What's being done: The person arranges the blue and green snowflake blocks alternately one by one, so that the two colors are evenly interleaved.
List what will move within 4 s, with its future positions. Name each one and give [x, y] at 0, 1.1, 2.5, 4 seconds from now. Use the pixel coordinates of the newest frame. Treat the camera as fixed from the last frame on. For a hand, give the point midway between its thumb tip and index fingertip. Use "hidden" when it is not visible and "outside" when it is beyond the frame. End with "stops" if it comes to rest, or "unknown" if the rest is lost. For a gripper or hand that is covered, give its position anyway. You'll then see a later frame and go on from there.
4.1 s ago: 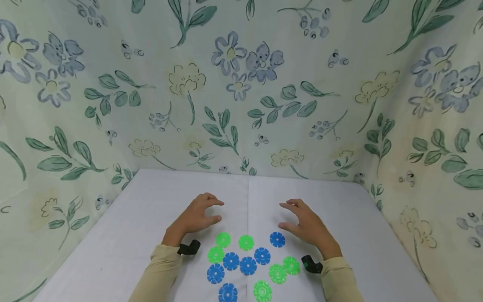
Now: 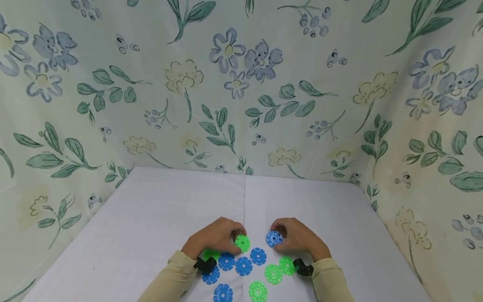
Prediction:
green snowflake block: [242, 243] [228, 217] [213, 208] [215, 211]
blue snowflake block: [274, 239] [265, 215] [232, 208] [228, 212]
left hand: [247, 247] [232, 219] [217, 209] [219, 211]
right hand: [277, 243] [268, 217] [234, 209] [231, 214]

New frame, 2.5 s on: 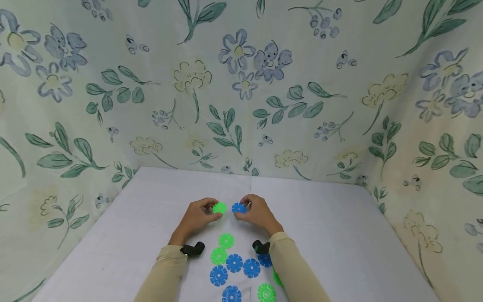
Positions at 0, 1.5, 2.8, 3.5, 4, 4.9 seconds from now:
right hand: [241, 210] [237, 215] [238, 214] [242, 212] [238, 221] [234, 235]

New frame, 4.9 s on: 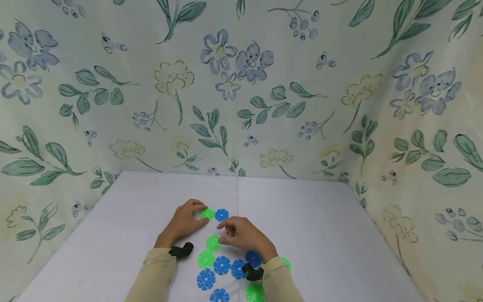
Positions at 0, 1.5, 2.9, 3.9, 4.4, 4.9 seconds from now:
green snowflake block: [214, 243] [214, 243] [213, 243] [212, 244] [216, 239] [220, 234]
right hand: [221, 237] [217, 247] [215, 246] [214, 246] [219, 240] [223, 236]

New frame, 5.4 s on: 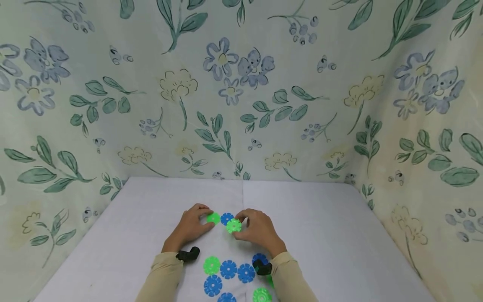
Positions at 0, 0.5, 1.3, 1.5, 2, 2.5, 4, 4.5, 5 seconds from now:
green snowflake block: [234, 226] [238, 218] [240, 219] stops
right hand: [237, 228] [241, 220] [243, 221] [244, 220] [246, 221] [246, 221] [248, 218] [253, 216] [257, 219]

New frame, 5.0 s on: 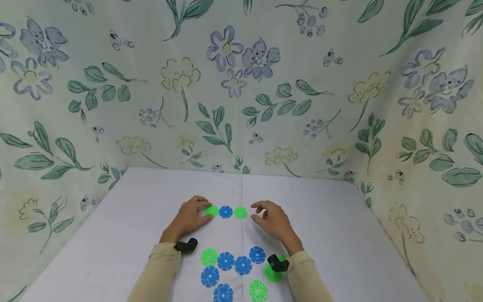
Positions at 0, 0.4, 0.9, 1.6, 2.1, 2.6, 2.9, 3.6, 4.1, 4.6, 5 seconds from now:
right hand: [256, 213] [260, 217] [263, 225] [261, 241] [260, 250] [260, 254] stops

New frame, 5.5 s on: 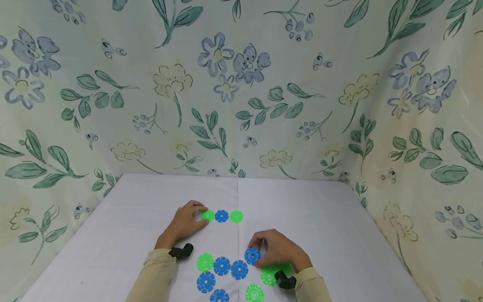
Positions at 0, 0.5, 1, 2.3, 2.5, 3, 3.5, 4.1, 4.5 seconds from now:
blue snowflake block: [253, 256] [253, 255] [253, 255] [256, 246] [256, 243] [256, 231] [257, 221] [253, 214] [250, 213]
right hand: [255, 259] [255, 260] [255, 260] [257, 249] [258, 247] [258, 235] [259, 223] [255, 216] [254, 214]

